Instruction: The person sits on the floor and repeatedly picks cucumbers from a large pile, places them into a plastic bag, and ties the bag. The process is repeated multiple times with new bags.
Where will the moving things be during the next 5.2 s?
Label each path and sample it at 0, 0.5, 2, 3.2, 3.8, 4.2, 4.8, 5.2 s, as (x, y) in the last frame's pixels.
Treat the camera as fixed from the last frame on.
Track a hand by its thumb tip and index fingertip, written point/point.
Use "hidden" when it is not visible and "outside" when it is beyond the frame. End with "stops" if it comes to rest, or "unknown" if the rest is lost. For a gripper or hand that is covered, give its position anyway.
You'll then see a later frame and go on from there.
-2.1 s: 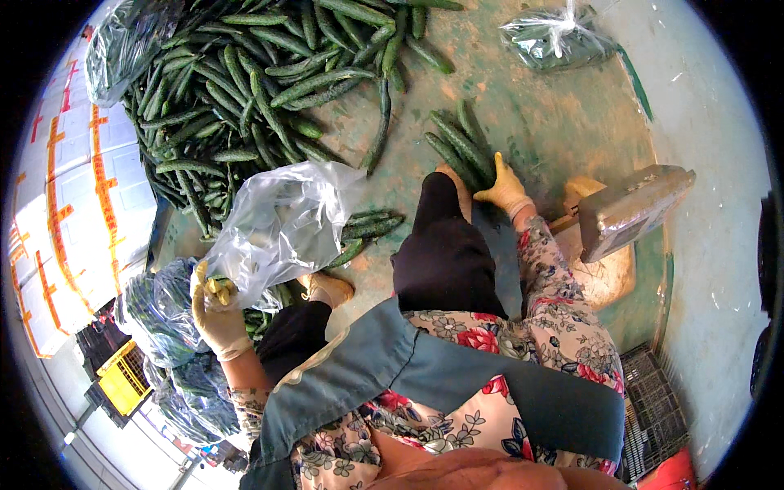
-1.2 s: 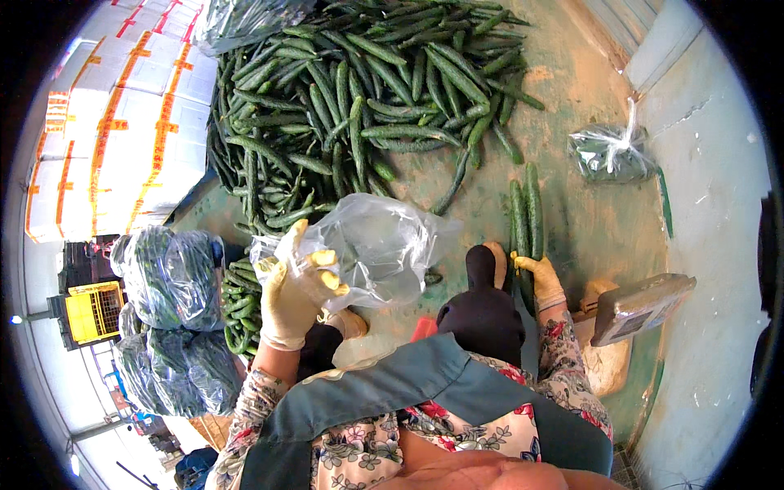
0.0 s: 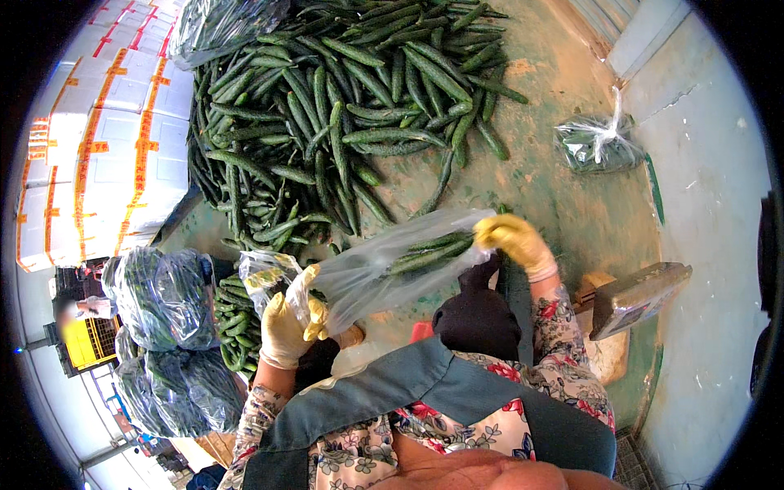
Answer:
clear plastic bag: (392, 263) (394, 262) (385, 262) (387, 264) (410, 265) (402, 262) (399, 239) (403, 244)
pair of green cucumbers: (429, 254) (421, 255) (400, 250) (398, 254) hidden hidden hidden hidden
straight green cucumber: (505, 213) (507, 233) hidden (510, 112) (436, 263) hidden hidden hidden
slightly bent green cucumber: (491, 137) (491, 137) (491, 137) (491, 137) (491, 137) (491, 137) (486, 132) (490, 159)
left hand: (274, 290)/(314, 269) (274, 304)/(312, 282) (287, 285)/(342, 257) (283, 281)/(329, 251) (276, 281)/(324, 254) (278, 273)/(325, 247) (279, 260)/(326, 237) (276, 269)/(324, 244)
right hand: (498, 230)/(486, 225) (498, 262)/(514, 260) (440, 206)/(424, 213) (486, 186)/(472, 169) (476, 251)/(469, 237) (439, 267)/(435, 249) (486, 164)/(487, 152) (500, 183)/(497, 168)

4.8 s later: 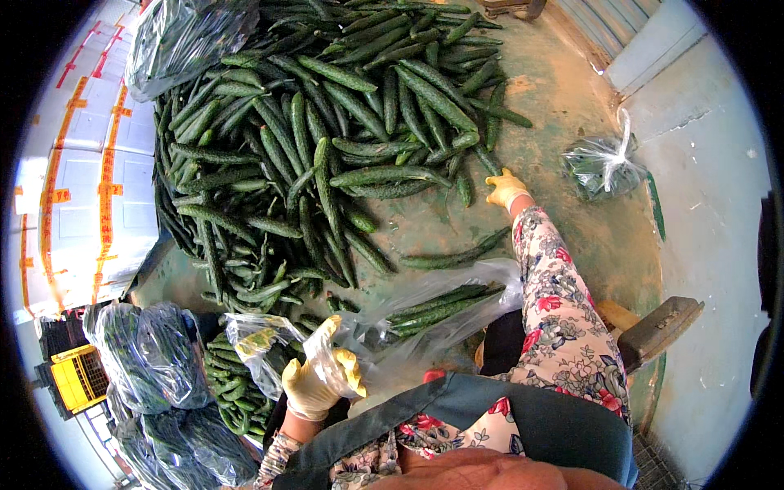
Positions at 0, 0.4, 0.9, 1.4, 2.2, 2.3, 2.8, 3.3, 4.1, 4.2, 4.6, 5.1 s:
clear plastic bag: (423, 318) (429, 326) (431, 342) (418, 330) (374, 371) (381, 367) (343, 352) (342, 377) (333, 348) (338, 342) (345, 357) (348, 370)
slightly bent green cucumber: (488, 160) (504, 200) (513, 172) (425, 315) hidden hidden hidden hidden hidden hidden hidden hidden
long dark cucumber: hidden hidden hidden hidden hidden hidden hidden (182, 299) (206, 273) (209, 257) (246, 275) (282, 342)
left hand: (286, 362)/(334, 320) (285, 373)/(333, 330) (286, 387)/(336, 336) (285, 389)/(333, 338) (350, 406)/(384, 369) (364, 412)/(395, 376) (370, 427)/(396, 385) (322, 391)/(344, 347) (342, 372)/(354, 350) (344, 373)/(357, 351) (341, 383)/(356, 354) (339, 379)/(356, 346)
right hand: (489, 196)/(489, 182) (517, 228)/(511, 209) (544, 244)/(511, 203) (455, 315)/(442, 303) outside outside outside/(273, 484) (349, 286)/(358, 281) (214, 234)/(234, 212) (218, 226)/(237, 205) (267, 211)/(271, 214) (329, 260)/(333, 267)

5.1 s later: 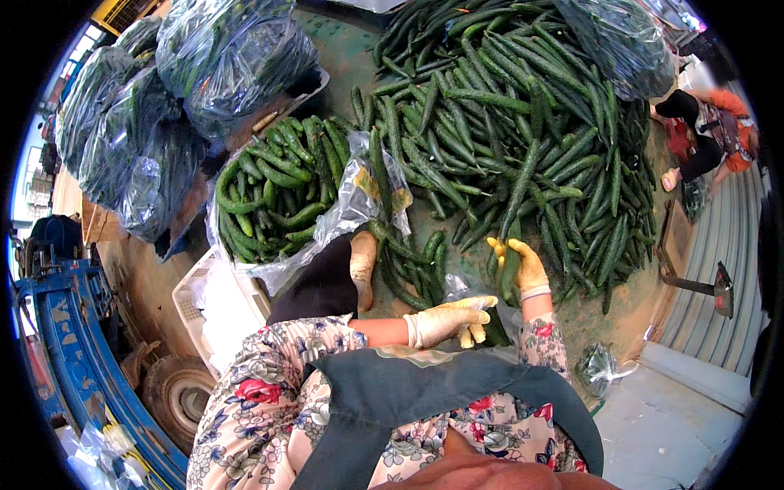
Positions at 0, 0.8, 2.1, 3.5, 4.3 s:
clear plastic bag: (480, 312) (487, 318) (495, 328) (494, 332) (475, 304)
long dark cucumber: (511, 260) (552, 224) (534, 190) hidden hidden
thick green cucumber: hidden hidden hidden (428, 180) (431, 196)
right hand: (519, 238)/(501, 237) (539, 241)/(533, 230) (533, 238)/(517, 221) (515, 264)/(507, 260) (466, 229)/(468, 217)

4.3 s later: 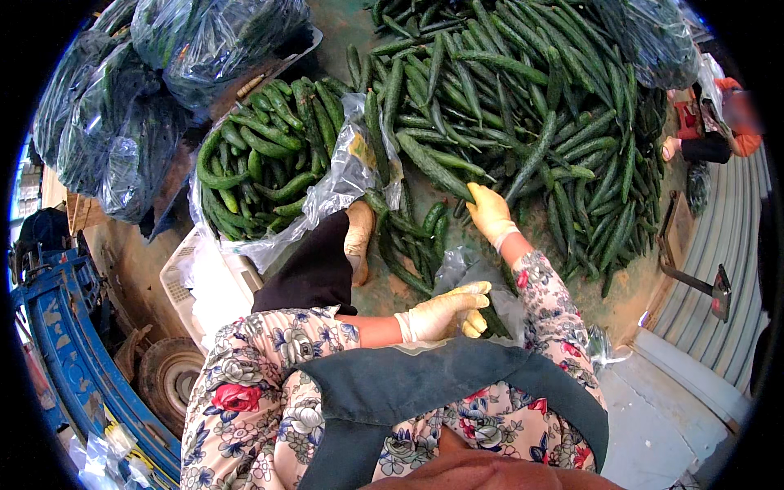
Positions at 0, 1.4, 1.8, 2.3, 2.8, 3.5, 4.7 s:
clear plastic bag: (480, 292) (497, 312) (506, 329) (502, 313) (531, 321) (521, 288) (509, 328)
thick green cucumber: (434, 168) (499, 204) (538, 295) (490, 306) hidden hidden hidden
light green cucumber: hidden hidden hidden (554, 173) (554, 173) (552, 175) (520, 247)
left hand: (482, 297)/(492, 288) (489, 297)/(499, 287) (500, 281)/(511, 273) (500, 284)/(515, 282) (498, 285)/(511, 282) (511, 310)/(507, 312) (502, 377)/(506, 361)
right hand: (469, 203)/(472, 191) (520, 260)/(510, 251) (480, 309)/(479, 297) (501, 334)/(505, 325) (536, 242)/(532, 244) (511, 178)/(513, 177) (514, 288)/(530, 270)

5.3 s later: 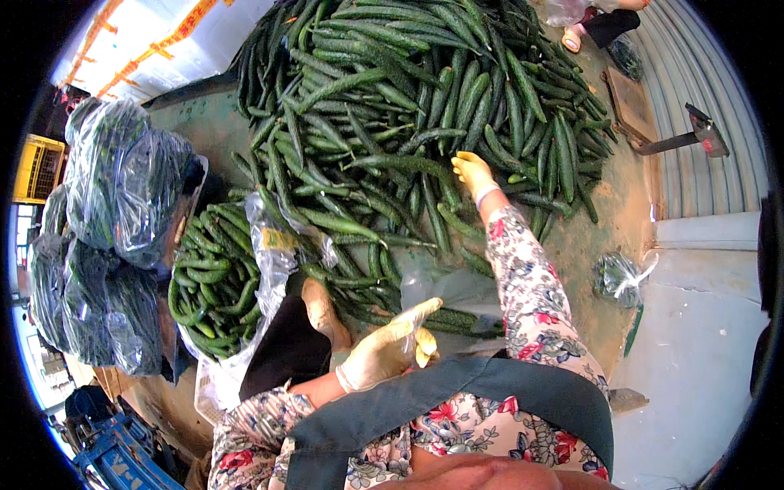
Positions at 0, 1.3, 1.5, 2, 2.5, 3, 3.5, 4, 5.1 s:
clear plastic bag: (451, 306) (484, 324) (482, 337) (497, 325) (494, 298) (497, 321) (492, 330) (496, 317) (493, 327)
long green cucumber: (478, 125) (547, 217) (475, 274) (519, 323) hidden hidden hidden hidden hidden
tapered green cucumber: hidden hidden hidden hidden (531, 157) (535, 210) (494, 198) (477, 243) (477, 243)
left hand: (404, 324)/(437, 305) (402, 287)/(429, 272) (393, 277)/(425, 267) (408, 298)/(439, 281) (410, 288)/(435, 276) (407, 290)/(437, 276) (440, 366)/(462, 341) (427, 335)/(452, 317) (440, 371)/(458, 349)
right hand: (450, 161)/(454, 156) (515, 250)/(501, 227) (455, 332)/(432, 311) (485, 279)/(474, 284) (532, 178)/(534, 179) (517, 257)/(505, 236) (494, 265)/(493, 253) (499, 246)/(503, 240) (527, 260)/(518, 262)

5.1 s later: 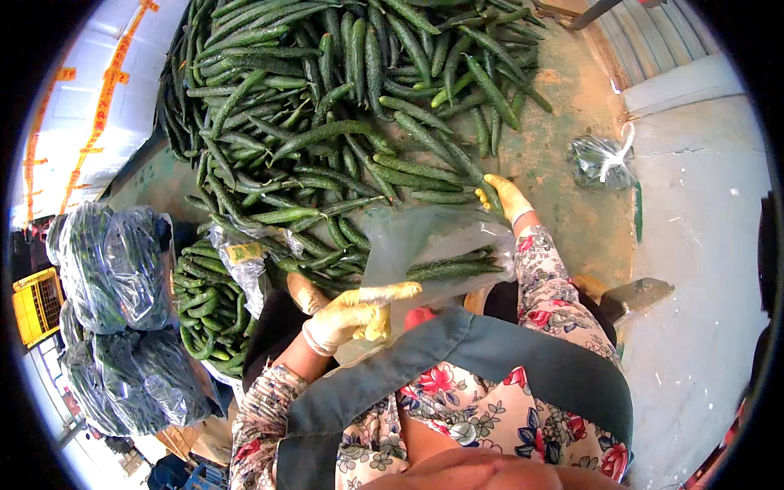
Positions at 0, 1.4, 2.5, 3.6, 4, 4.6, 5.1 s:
clear plastic bag: (431, 255) (460, 265) (636, 475) (577, 371) (580, 374) (592, 397) (590, 395)
left hand: (380, 317)/(410, 289) (368, 334)/(426, 306) unknown
right hand: (486, 174)/(479, 179) (531, 212)/(536, 209) unknown

